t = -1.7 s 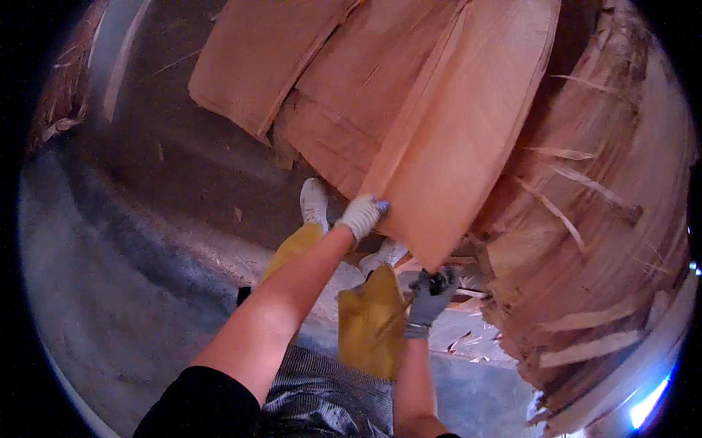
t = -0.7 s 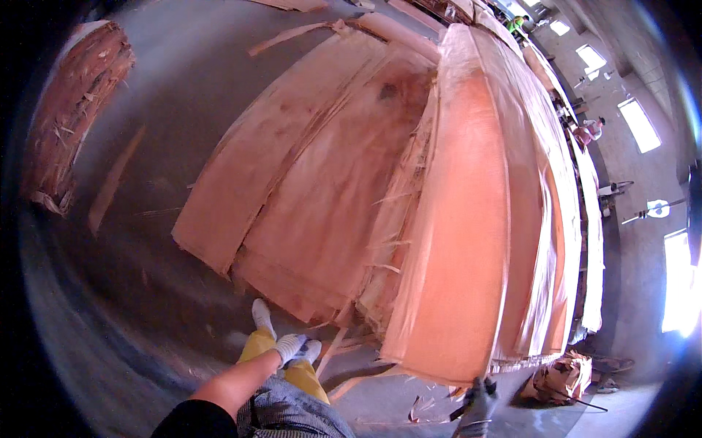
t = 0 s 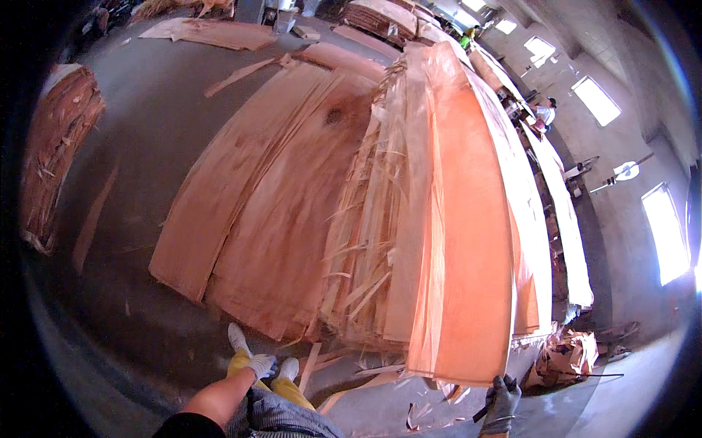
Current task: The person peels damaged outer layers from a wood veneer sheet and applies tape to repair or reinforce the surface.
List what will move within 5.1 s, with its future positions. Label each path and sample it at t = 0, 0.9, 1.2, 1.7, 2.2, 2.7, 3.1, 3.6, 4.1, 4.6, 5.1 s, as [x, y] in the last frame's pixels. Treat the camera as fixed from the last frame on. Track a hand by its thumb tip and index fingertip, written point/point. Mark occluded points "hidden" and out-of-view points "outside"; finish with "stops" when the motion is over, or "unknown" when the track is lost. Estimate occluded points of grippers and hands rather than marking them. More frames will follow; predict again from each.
long orange wood veneer sheet: [469, 203] [513, 260] [548, 289] [557, 294] [569, 292] [581, 283] [586, 276] [585, 267] [581, 258] stops
long thin bamboo stick: hidden hidden outside hidden hidden hidden hidden hidden hidden hidden [590, 271]
small dark knife: [480, 414] outside [541, 431] [557, 400] hidden hidden hidden hidden hidden hidden hidden
left hand: [273, 357]/[276, 363] [440, 389]/[445, 385] [517, 378]/[525, 384] [541, 366]/[536, 366] [549, 363]/[545, 365] [570, 336]/[566, 338] [579, 322]/[576, 324] [585, 302]/[582, 303] [583, 291]/[579, 292] stops
right hand: [499, 377]/[498, 375] [524, 421]/[523, 422] [557, 409]/[555, 409] [563, 385]/[563, 383] [569, 377]/[569, 376] [583, 348]/[582, 348] [591, 332]/[590, 332] [592, 312]/[592, 313] [590, 300]/[588, 301] [587, 303]/[585, 303] [587, 308]/[587, 309]

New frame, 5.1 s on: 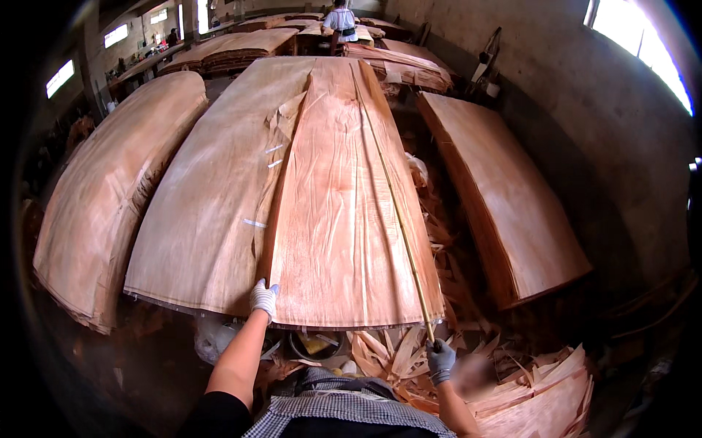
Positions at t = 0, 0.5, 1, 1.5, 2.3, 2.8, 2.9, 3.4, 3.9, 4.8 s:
long orange wood veneer sheet: [346, 175] [352, 199] [352, 199] [352, 199] [352, 199] [352, 199] [352, 199] [346, 158] [343, 153] [338, 149]
long thin bamboo stick: [394, 199] [290, 205] [195, 187] stops
small dark knife: hidden hidden [433, 336] hidden hidden [423, 119] [411, 116] [399, 113] [394, 106] hidden
left hand: [275, 287]/[263, 280] [319, 266]/[318, 266] [258, 283]/[248, 270] [419, 247]/[413, 232] [415, 179]/[404, 169] [405, 176]/[402, 181] [405, 181]/[402, 185] [390, 168]/[388, 170] [401, 177]/[399, 181] [388, 175]/[386, 178]
right hand: [428, 344]/[432, 346] [318, 299]/[319, 303] [422, 308]/[417, 309] [509, 268]/[507, 269] [463, 148]/[460, 150] [407, 116]/[402, 116] [397, 115]/[391, 117] [384, 113]/[379, 114] [380, 109]/[373, 109] [382, 108]/[374, 108]

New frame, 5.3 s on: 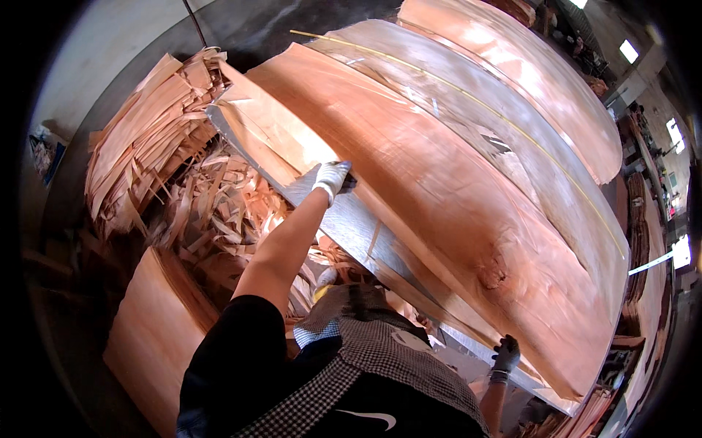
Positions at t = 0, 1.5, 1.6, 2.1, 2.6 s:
long orange wood veneer sheet: [433, 203] [433, 202] [430, 200] [407, 184] [407, 181]
left hand: [350, 161]/[352, 167] [325, 193]/[329, 194] [324, 205]/[327, 207] [331, 215]/[333, 219] [325, 214]/[327, 217]
right hand: [505, 341]/[507, 335] [496, 333]/[496, 330] [497, 332]/[496, 330] [492, 339]/[492, 340] [488, 339]/[490, 338]

